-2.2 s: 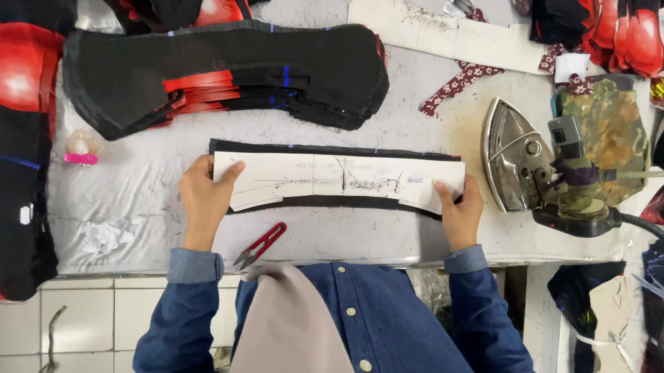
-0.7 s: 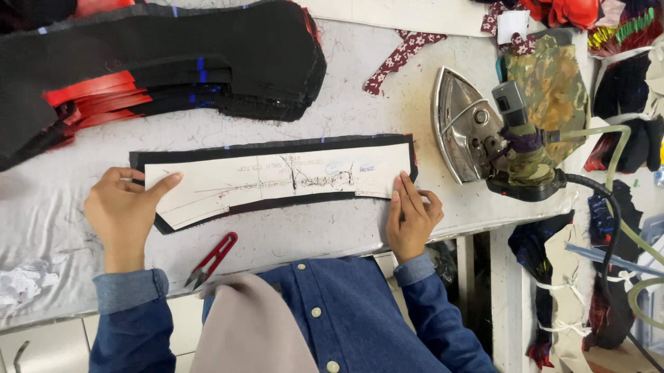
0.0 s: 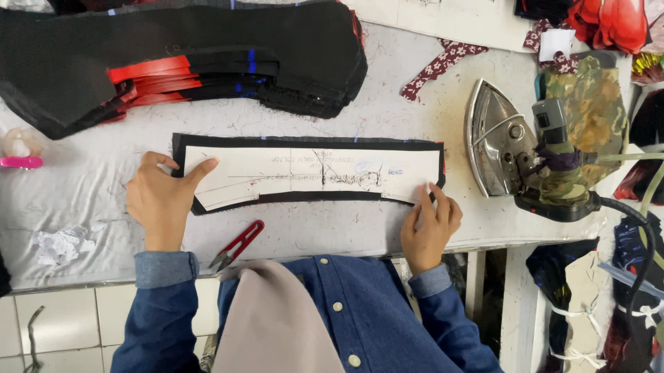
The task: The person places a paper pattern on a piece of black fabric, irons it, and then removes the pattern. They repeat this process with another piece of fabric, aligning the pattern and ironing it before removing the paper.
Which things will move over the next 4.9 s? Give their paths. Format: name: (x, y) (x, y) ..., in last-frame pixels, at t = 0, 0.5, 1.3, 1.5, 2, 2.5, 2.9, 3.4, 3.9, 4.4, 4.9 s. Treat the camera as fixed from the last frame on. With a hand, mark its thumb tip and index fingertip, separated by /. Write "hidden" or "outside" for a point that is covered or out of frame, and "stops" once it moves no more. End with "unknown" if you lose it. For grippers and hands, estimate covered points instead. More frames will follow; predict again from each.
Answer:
red thread snips: (239, 245) (239, 245) (239, 245) (239, 245) (263, 241) (415, 201) (414, 205) (417, 203) (422, 203) (384, 226) (376, 215)
left hand: (212, 161)/(172, 170) (207, 172)/(169, 170) (195, 182)/(183, 173) (186, 186)/(176, 179) (170, 179)/(165, 166) (192, 187)/(183, 175) (196, 184)/(160, 177) (206, 183)/(176, 175) (208, 182)/(186, 176) (374, 206)/(384, 182) (373, 204)/(384, 184)
right hand: (421, 205)/(420, 187) (337, 211)/(320, 201) (395, 190)/(399, 168) (370, 195)/(365, 165) (276, 238)/(270, 232) (406, 194)/(420, 180) (402, 195)/(415, 183) (407, 193)/(422, 180) (413, 196)/(427, 179) (394, 210)/(372, 223) (387, 202)/(371, 221)

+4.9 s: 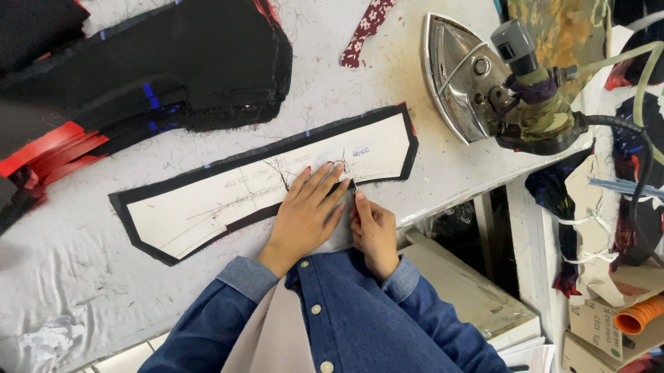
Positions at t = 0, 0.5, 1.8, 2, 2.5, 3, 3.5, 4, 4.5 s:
red thread snips: (355, 205) (354, 206) (254, 256) (246, 249) (241, 251) (239, 250) (239, 254) (152, 266) (142, 265)
left hand: (345, 203)/(350, 179) (346, 203)/(350, 179) (216, 250)/(212, 235) (217, 248)/(213, 236) (210, 248)/(213, 234) (211, 248)/(212, 234) (209, 249)/(212, 236) (102, 258)/(106, 246) (325, 215)/(304, 181)
right hand: (360, 192)/(350, 217) (357, 191)/(351, 215) (244, 242)/(244, 273) (239, 238)/(238, 271) (233, 240)/(229, 274) (233, 237)/(230, 269) (231, 237)/(231, 265) (195, 278)/(176, 258) (345, 184)/(343, 184)

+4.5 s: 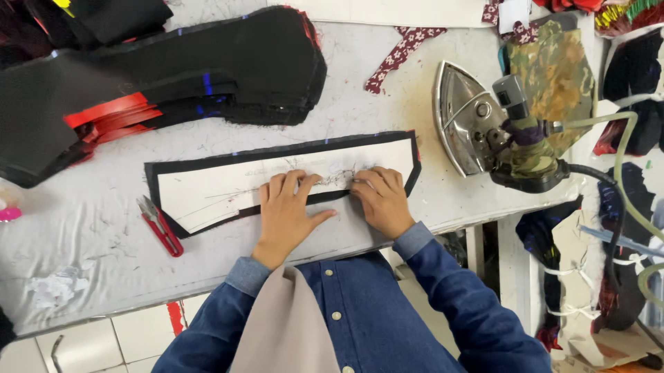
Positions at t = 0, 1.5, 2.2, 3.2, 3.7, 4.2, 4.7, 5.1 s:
steam iron with cloth-wrapped handle: (496, 130) (496, 130) (496, 130) (496, 130) (496, 130) (493, 126) (429, 188) (385, 194)
black fabric collar piece: (286, 174) (286, 177) (283, 178) (284, 175) (285, 174) (282, 175) (278, 178) (274, 182)
left hand: (331, 213)/(318, 178) (333, 193)/(330, 189) (332, 191)/(329, 190) (339, 193)/(340, 191) (340, 183)/(337, 184) (344, 183)/(328, 178) (337, 184)/(327, 180) (292, 182)/(292, 170)
right hand: (353, 189)/(352, 188) (353, 207)/(360, 203) (356, 222)/(371, 222) (344, 137)/(362, 137) (367, 210)/(361, 195) (496, 92)/(508, 78) (431, 219)/(415, 196) (360, 228)/(356, 197)

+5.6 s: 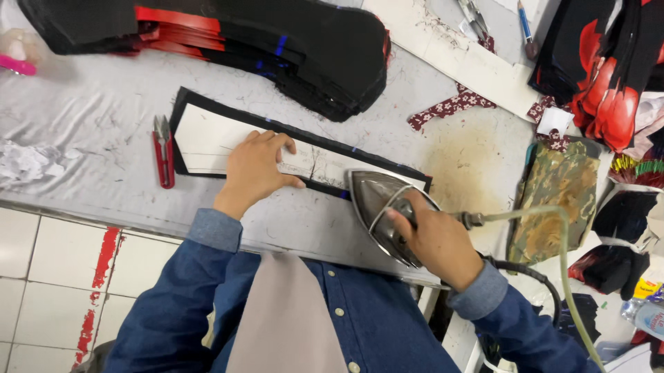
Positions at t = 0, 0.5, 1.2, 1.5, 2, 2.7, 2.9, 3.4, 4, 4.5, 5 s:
white paper collar pattern with scribbles: (299, 160) (299, 160) (299, 160) (299, 160) (299, 160) (299, 160) (299, 160) (305, 160) (323, 140) (107, 235) (77, 249)
steam iron with cloth-wrapped handle: (403, 220) (341, 223) (359, 206) (362, 203) (274, 189) (339, 193) (399, 209) (490, 207) stops
black fabric collar piece: (299, 157) (289, 155) (286, 150) (292, 153) stops
left hand: (300, 186)/(292, 156) (295, 174)/(283, 157) (247, 169)/(242, 150) (244, 166)/(240, 149) (213, 130)/(216, 128) (250, 170)/(238, 143) (247, 165)/(237, 143) (172, 154)/(176, 130) (160, 151)/(157, 125) (143, 308)/(142, 324) (92, 313)/(97, 342)
right hand: (388, 217)/(404, 207) (308, 244)/(330, 219) (343, 219)/(361, 205) (354, 215)/(366, 198) (246, 196)/(272, 177) (324, 210)/(342, 196) (403, 213)/(417, 199) (332, 165)/(345, 150) (347, 148)/(360, 124) (85, 231)/(96, 216) (43, 249)/(46, 227)

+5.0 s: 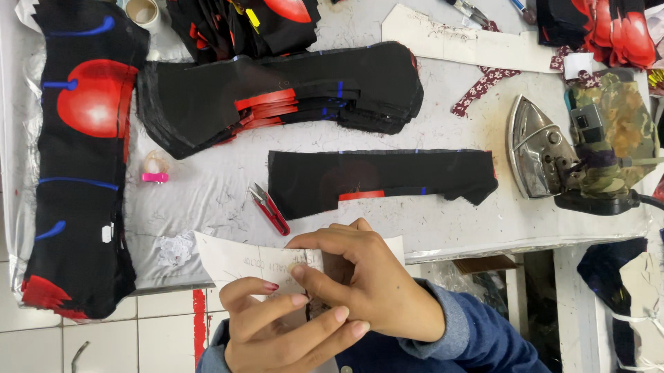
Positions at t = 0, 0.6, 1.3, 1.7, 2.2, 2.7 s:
left hand: (344, 305)/(360, 322) (346, 304)/(364, 322) (365, 338)/(344, 324) (280, 291)/(297, 292) (346, 369)/(358, 321) (341, 361)/(349, 310)
right hand: (295, 272)/(285, 259) (293, 273)/(285, 261) (291, 281)/(281, 263) (290, 281)/(280, 268) (294, 288)/(281, 269) (296, 286)/(283, 274)

